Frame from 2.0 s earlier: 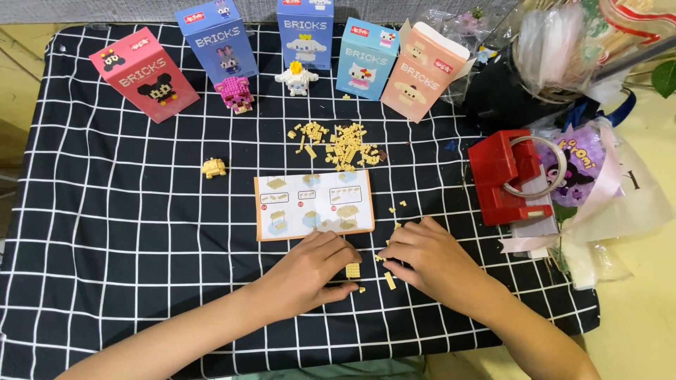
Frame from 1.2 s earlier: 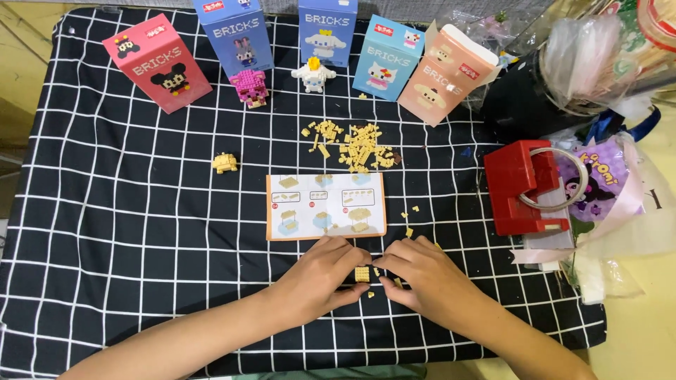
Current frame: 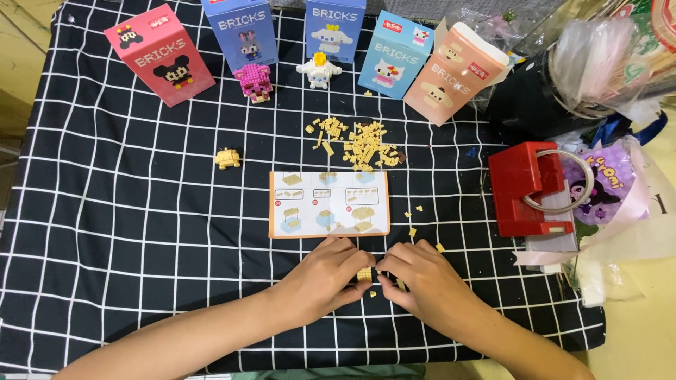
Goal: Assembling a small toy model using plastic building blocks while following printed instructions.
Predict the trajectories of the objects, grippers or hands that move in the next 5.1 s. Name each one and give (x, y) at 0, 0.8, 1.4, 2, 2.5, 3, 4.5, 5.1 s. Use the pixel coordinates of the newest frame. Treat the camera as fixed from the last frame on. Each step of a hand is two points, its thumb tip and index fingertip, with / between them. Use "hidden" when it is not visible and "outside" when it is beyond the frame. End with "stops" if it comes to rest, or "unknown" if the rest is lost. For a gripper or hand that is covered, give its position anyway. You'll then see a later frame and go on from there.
tiny yellow corner brick: hidden (377, 272) (376, 274) (384, 266) (391, 258) stops
tiny yellow brick: (373, 293) (373, 293) (373, 293) (373, 293) (373, 294) hidden (383, 303) (395, 266)
right hand: (379, 280)/(380, 274) (385, 281)/(375, 274) (376, 283)/(375, 275) (381, 282)/(374, 271) (378, 313)/(376, 298) (376, 308)/(381, 309) (384, 307)/(385, 309) (393, 279)/(392, 273)

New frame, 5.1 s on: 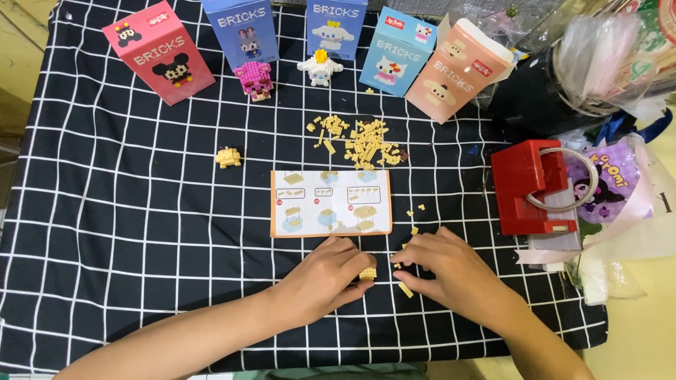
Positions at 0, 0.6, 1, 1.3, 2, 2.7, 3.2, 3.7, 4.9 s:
tiny yellow corner brick: (394, 257) (394, 257) (394, 257) (394, 257) (394, 257) (393, 256) (392, 255) (383, 269) (378, 272)
left hand: (372, 284)/(368, 273) (374, 291)/(380, 240) (370, 292)/(377, 244) (367, 281)/(365, 271) (375, 282)/(369, 281) (373, 283)/(367, 279) stops
right hand: (396, 278)/(395, 273) (361, 282)/(361, 291) (358, 280)/(361, 290) (408, 280)/(407, 265) (420, 261)/(412, 249) (398, 264)/(393, 261) (396, 262)/(397, 262) (389, 273)/(388, 272) (382, 276)/(384, 275)

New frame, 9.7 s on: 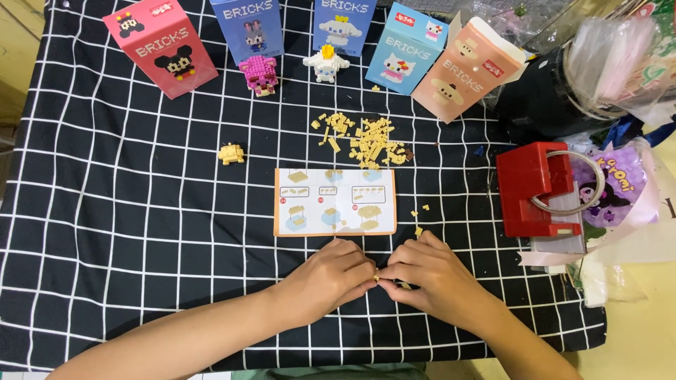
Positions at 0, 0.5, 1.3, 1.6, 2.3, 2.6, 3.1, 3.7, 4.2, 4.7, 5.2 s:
right hand: (379, 285)/(379, 277) (379, 284)/(379, 276) (383, 280)/(381, 278) (385, 281)/(381, 279) (385, 281)/(386, 276) (383, 280)/(385, 278) (382, 282)/(382, 279) (382, 279)/(383, 278) (398, 276)/(389, 269) (403, 281)/(402, 278) (401, 289)/(404, 281)

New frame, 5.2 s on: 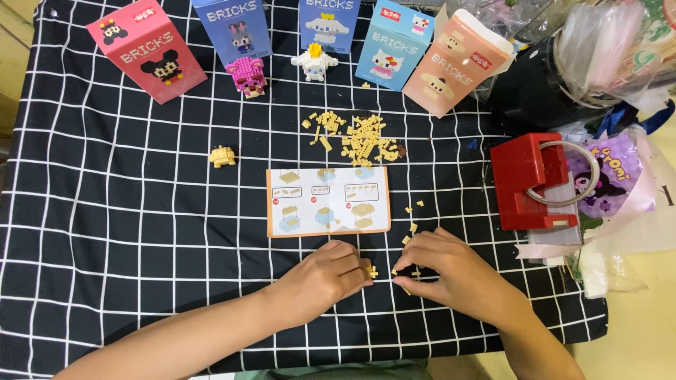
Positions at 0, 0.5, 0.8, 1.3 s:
tiny yellow brick: (394, 272) (392, 274) (386, 275) (371, 282)
right hand: (396, 286)/(399, 278) (396, 282)/(395, 280) (390, 285)/(389, 281) (375, 287)/(376, 285)

